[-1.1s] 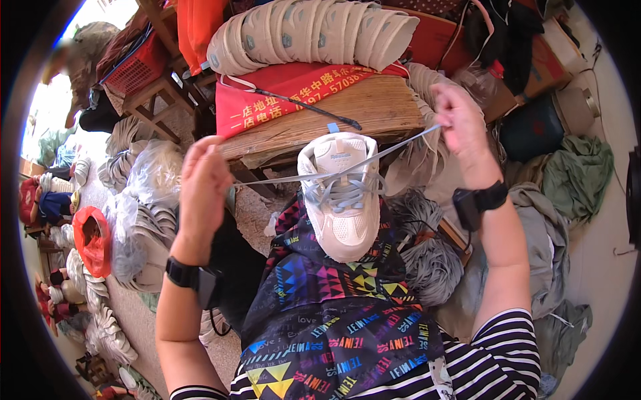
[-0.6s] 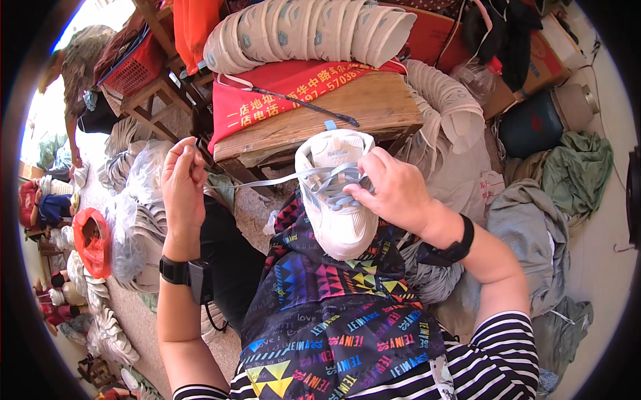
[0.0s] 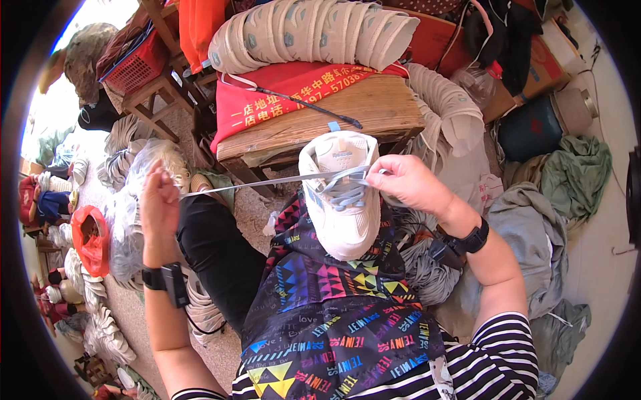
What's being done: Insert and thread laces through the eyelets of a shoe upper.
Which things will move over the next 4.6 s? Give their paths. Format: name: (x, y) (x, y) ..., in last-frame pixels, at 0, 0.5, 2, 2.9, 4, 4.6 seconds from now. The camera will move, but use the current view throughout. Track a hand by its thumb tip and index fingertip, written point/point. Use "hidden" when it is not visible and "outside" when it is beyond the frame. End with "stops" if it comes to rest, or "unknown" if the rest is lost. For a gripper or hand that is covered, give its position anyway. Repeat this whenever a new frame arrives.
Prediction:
left hand: (158, 170)/(161, 158) (141, 170)/(141, 156) (151, 167)/(152, 156) (306, 184)/(305, 187) (306, 164)/(303, 152) (339, 160)/(335, 155)
right hand: (368, 180)/(367, 183) (510, 95)/(503, 80) (380, 158)/(377, 160) (376, 167)/(378, 158) (375, 164)/(371, 149) (358, 143)/(364, 140)

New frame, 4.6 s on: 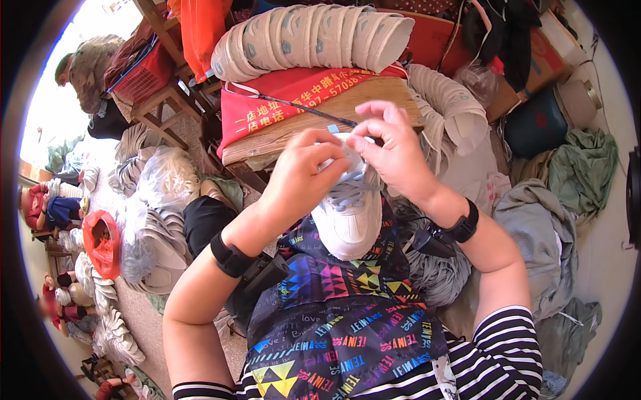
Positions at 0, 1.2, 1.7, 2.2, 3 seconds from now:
left hand: (336, 162)/(332, 156) (292, 173)/(295, 154) (305, 183)/(302, 170) (309, 174)/(305, 159) (334, 158)/(327, 156)
right hand: (354, 145)/(360, 142) (378, 162)/(377, 155) (378, 163)/(376, 146) (379, 163)/(368, 148) (346, 141)/(353, 140)

